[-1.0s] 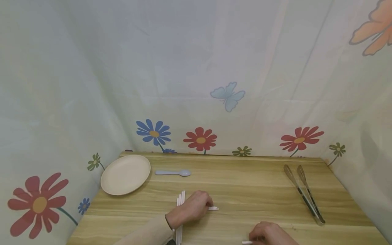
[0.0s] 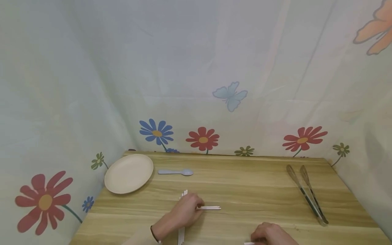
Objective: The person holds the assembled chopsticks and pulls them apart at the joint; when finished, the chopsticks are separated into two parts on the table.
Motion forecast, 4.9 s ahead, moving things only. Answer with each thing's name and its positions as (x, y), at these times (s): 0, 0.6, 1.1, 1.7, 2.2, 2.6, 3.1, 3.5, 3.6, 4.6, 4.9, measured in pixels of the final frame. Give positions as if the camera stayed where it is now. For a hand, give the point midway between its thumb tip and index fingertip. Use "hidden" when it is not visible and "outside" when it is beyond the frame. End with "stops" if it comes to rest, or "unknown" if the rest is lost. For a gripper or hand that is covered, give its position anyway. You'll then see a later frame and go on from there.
white chopstick half: (183, 233) hidden hidden hidden hidden (184, 224) (184, 224) (184, 222) stops
white chopstick half: (187, 192) (187, 192) (187, 192) (187, 192) (187, 192) (186, 200) (185, 200) (192, 201) (190, 200) (191, 201) (194, 198)
left hand: (200, 206) (192, 215) (188, 220) (187, 224) (185, 223) (183, 223) (181, 222) stops

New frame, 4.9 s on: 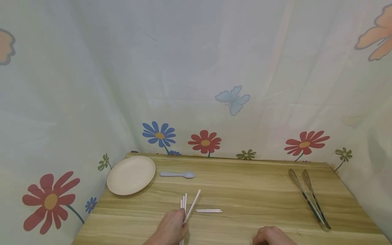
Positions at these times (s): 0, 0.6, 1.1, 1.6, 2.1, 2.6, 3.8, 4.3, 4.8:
white chopstick half: (184, 222) (186, 216) (189, 212) (194, 210) (199, 209) (204, 210) (212, 208) (216, 207) (188, 191)
white chopstick half: (195, 199) (203, 195) (206, 193) (215, 197) (221, 200) (227, 205) (231, 206) (230, 207) (267, 199)
left hand: (181, 221) (183, 214) (187, 209) (191, 208) (195, 208) (199, 209) (208, 206) (210, 205) (187, 190)
right hand: outside (247, 238) (244, 228) (241, 219) (237, 213) (231, 210) (224, 206) (224, 205) (255, 196)

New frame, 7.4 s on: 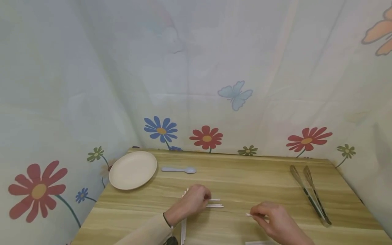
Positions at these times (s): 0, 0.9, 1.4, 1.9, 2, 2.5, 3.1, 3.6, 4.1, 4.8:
white chopstick half: (255, 216) (256, 219) (256, 222) (256, 224) (256, 224) (256, 227) (254, 229) (254, 230) stops
left hand: (205, 198) (205, 199) (205, 199) (205, 200) (205, 200) (204, 200) (204, 200) (202, 199) (198, 202) (193, 208)
right hand: (245, 214) (246, 217) (246, 221) (246, 222) (246, 222) (246, 225) (245, 227) (244, 228) stops

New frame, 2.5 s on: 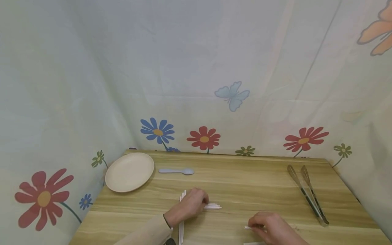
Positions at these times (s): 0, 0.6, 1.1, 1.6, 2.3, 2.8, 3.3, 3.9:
white chopstick half: (254, 228) (252, 231) (252, 232) (252, 233) (251, 234) (251, 235) (250, 236) (250, 239)
left hand: (202, 201) (201, 201) (200, 201) (196, 203) (190, 210) (188, 214) (187, 217) (183, 220)
right hand: (244, 226) (243, 228) (242, 230) (242, 230) (241, 231) (241, 232) stops

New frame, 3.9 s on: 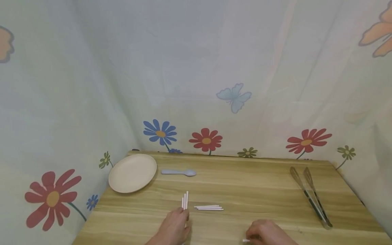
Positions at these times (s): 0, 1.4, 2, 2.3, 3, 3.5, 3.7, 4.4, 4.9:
white chopstick half: hidden (183, 225) (181, 221) (180, 219) (179, 219) (180, 214) (182, 212) (186, 210) (189, 207)
white chopstick half: (187, 201) (188, 200) (188, 200) (187, 198) (187, 196) (193, 194) (197, 193) (204, 193) (209, 193)
left hand: (185, 221) (179, 221) (175, 223) (173, 222) (175, 219) (177, 214) (179, 212) (183, 208) (187, 206)
right hand: (243, 236) (246, 242) (245, 243) (246, 243) (247, 242) (244, 232) (242, 226) (237, 219) (234, 214)

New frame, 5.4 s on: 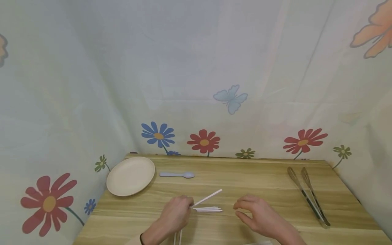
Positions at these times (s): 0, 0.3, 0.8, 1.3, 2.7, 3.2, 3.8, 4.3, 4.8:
white chopstick half: (192, 207) (196, 205) (200, 206) (203, 206) (210, 206) (211, 207) (187, 192) (193, 197) (198, 197)
white chopstick half: (213, 195) (217, 196) (221, 200) (223, 202) (228, 205) (229, 206) (253, 199) (248, 202) (247, 205)
left hand: (188, 205) (190, 205) (194, 206) (197, 206) (204, 205) (205, 205) (182, 192) (189, 195) (194, 196)
right hand: (229, 209) (226, 204) (224, 202) (221, 202) (221, 204) (223, 203) (247, 197) (241, 200) (241, 203)

